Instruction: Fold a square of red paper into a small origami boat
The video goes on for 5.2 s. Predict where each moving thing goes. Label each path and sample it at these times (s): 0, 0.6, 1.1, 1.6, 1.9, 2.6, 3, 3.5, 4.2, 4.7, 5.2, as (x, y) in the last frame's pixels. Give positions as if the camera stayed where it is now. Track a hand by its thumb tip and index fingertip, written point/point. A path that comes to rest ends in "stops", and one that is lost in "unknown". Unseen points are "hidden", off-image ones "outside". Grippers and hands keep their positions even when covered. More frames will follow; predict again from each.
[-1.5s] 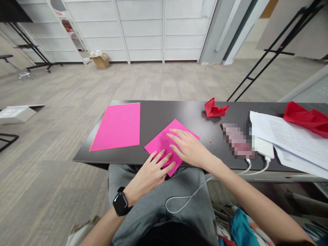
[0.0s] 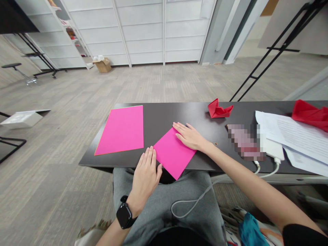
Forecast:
left hand: (158, 165)/(157, 151) (159, 165)/(157, 151) (153, 170)/(157, 163) (162, 167)/(170, 160) (164, 148)/(164, 148) (162, 146)/(164, 143) (166, 148)/(166, 143) (162, 148)/(166, 145) (161, 149)/(165, 149) (165, 152)/(169, 149) (176, 167)/(176, 156)
right hand: (176, 135)/(171, 127) (183, 165)/(178, 143) (190, 172)/(181, 160) (194, 162)/(186, 161) (192, 151)/(186, 150) (190, 148)/(185, 142) (191, 147)/(187, 142) (189, 147)/(186, 141) stops

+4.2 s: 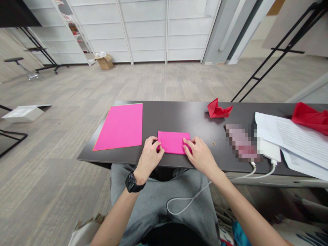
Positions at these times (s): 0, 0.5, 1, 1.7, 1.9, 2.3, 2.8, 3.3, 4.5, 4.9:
folded pink paper sheet: (174, 143) (174, 142) (173, 143) (174, 143) (174, 143) (174, 142) (174, 142) (174, 142) (180, 146) (183, 152)
left hand: (159, 146)/(163, 146) (163, 149)/(166, 146) (172, 165)/(173, 153) (171, 167)/(173, 153) (171, 167)/(173, 153) (158, 165)/(163, 151) (151, 160)/(155, 149) (156, 159)/(161, 151) (164, 156)/(167, 155) (166, 158)/(170, 157)
right hand: (185, 146)/(184, 141) (184, 147)/(184, 142) (184, 147)/(184, 142) (172, 170)/(169, 153) (178, 170)/(174, 154) (188, 170)/(181, 155) (187, 171)/(181, 155) (189, 169)/(181, 155) (186, 153)/(193, 129) (201, 156)/(202, 164)

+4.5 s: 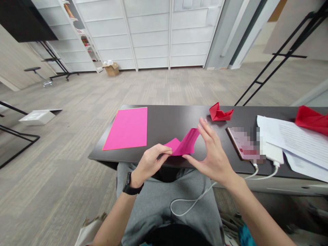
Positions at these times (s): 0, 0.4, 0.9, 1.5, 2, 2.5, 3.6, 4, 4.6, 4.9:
folded pink paper sheet: (182, 145) (186, 151) (179, 151) (179, 148) (178, 151) (180, 150) (175, 144) (174, 143) (179, 150) (178, 149)
left hand: (168, 154)/(171, 153) (170, 156)/(174, 155) (174, 171)/(179, 168) (173, 169)/(177, 161) (170, 166)/(171, 159) (169, 166)/(172, 161) (168, 157)/(170, 156) (165, 158)/(168, 158) (165, 163)/(167, 161) (164, 164)/(168, 160)
right hand: (188, 151)/(194, 129) (202, 154)/(202, 161) (203, 171)/(192, 165) (191, 179)/(180, 163) (194, 170)/(181, 163) (190, 173)/(179, 164) (187, 150)/(181, 147) (187, 150)/(182, 147) (190, 172)/(185, 170) (189, 167)/(185, 167)

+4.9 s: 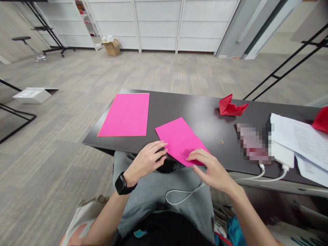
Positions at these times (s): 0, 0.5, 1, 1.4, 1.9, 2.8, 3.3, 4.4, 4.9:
left hand: (164, 157)/(168, 153) (164, 158)/(170, 150) (163, 159)/(170, 151) (163, 159)/(170, 150) (163, 159)/(170, 150) (172, 162)/(176, 152) (179, 166)/(184, 152) (178, 167)/(184, 151) (172, 166)/(179, 154)
right hand: (191, 163)/(187, 162) (192, 146)/(189, 141) (194, 149)/(188, 146) (189, 151)/(188, 147) (189, 152)/(188, 149) (189, 151)/(188, 149) (189, 151)/(188, 148) (204, 177)/(196, 160) (208, 173)/(200, 158)

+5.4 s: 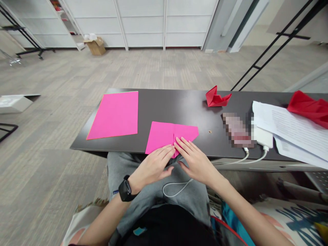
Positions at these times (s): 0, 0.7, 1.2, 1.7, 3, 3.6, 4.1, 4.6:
left hand: (171, 165)/(176, 150) (152, 156)/(160, 151) (154, 154)/(163, 150) (164, 147)/(165, 138) (162, 159)/(166, 151) (173, 154)/(175, 153) (169, 152)/(171, 137) (166, 148)/(170, 145)

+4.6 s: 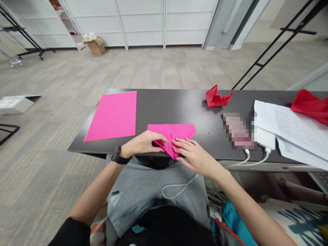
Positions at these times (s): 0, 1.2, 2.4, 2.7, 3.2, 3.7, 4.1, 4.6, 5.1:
left hand: (164, 150)/(168, 147) (169, 141)/(173, 132) (171, 145)/(170, 139) (170, 144)/(170, 140) (166, 151)/(169, 141) (168, 156)/(171, 147) (170, 160)/(173, 150) (171, 160)/(174, 151) (173, 158)/(173, 146)
right hand: (178, 158)/(171, 151) (178, 159)/(172, 148) (176, 159)/(172, 146) (177, 158)/(172, 142) (176, 157)/(173, 140) (185, 150)/(173, 143) (188, 150)/(173, 141) (186, 149)/(171, 142) (184, 146)/(170, 138)

